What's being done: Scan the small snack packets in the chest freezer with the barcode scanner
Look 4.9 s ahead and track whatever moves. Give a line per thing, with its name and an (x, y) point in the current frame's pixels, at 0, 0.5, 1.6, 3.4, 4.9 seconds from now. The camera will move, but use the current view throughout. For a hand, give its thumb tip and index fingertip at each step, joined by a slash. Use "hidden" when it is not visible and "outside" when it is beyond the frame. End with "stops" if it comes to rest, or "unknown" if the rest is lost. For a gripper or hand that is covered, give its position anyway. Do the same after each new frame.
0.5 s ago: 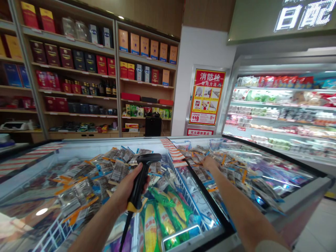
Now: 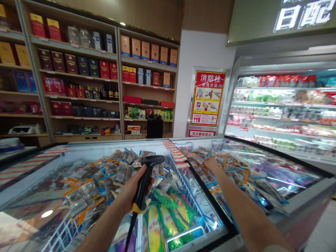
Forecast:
black and yellow barcode scanner: (145, 179) (145, 180) (146, 179) (135, 173) (146, 181)
clear snack packet with orange trim: hidden (187, 151) (173, 158) (146, 162) hidden
left hand: (147, 167)/(152, 175) (146, 166)/(152, 174) (146, 165)/(154, 173) (136, 160)/(145, 165) (143, 166)/(153, 175)

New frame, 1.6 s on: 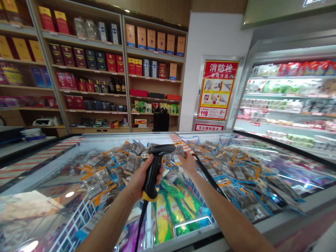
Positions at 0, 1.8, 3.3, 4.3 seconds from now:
black and yellow barcode scanner: (154, 169) (144, 163) (154, 171) (150, 166)
clear snack packet with orange trim: (180, 150) (154, 153) hidden hidden
left hand: (154, 156)/(162, 164) (145, 151)/(153, 155) (152, 157)/(161, 166) (151, 155)/(158, 161)
right hand: (180, 156)/(180, 154) (155, 154)/(156, 149) (184, 161)/(187, 156) unknown

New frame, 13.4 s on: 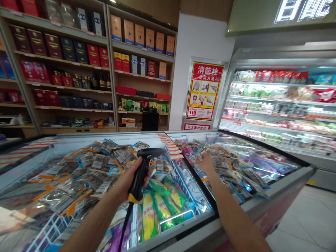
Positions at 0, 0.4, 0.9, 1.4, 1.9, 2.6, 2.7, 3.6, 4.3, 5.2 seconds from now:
clear snack packet with blue trim: (197, 157) (179, 152) (175, 154) (163, 160) (157, 157) hidden hidden hidden hidden hidden
clear snack packet with orange trim: hidden hidden hidden hidden hidden (183, 145) (178, 149) (178, 152) hidden hidden
right hand: (197, 160)/(199, 159) (181, 155)/(183, 154) (177, 154)/(179, 154) (167, 158)/(168, 153) (174, 139)/(175, 141) (188, 143)/(187, 139) (185, 147)/(185, 143) (178, 152)/(178, 151) unknown

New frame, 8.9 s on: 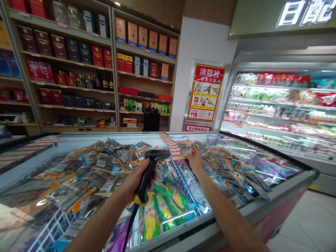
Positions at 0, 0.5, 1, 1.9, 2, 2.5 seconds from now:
black and yellow barcode scanner: (149, 174) (151, 176) (151, 176) (155, 176) (156, 176) (159, 175)
clear snack packet with dark contents: (185, 148) (175, 152) (175, 161) hidden hidden hidden
clear snack packet with blue trim: hidden hidden hidden (219, 173) (205, 163) (185, 158)
left hand: (151, 161)/(155, 170) (154, 162)/(160, 170) (154, 163)/(159, 170) (158, 165)/(163, 171) (158, 164)/(164, 171) (161, 161)/(167, 169)
right hand: (191, 154)/(193, 147) (175, 158)/(177, 150) (182, 160)/(180, 153) (219, 171)/(220, 169) (209, 162)/(208, 160) (190, 157)/(190, 152)

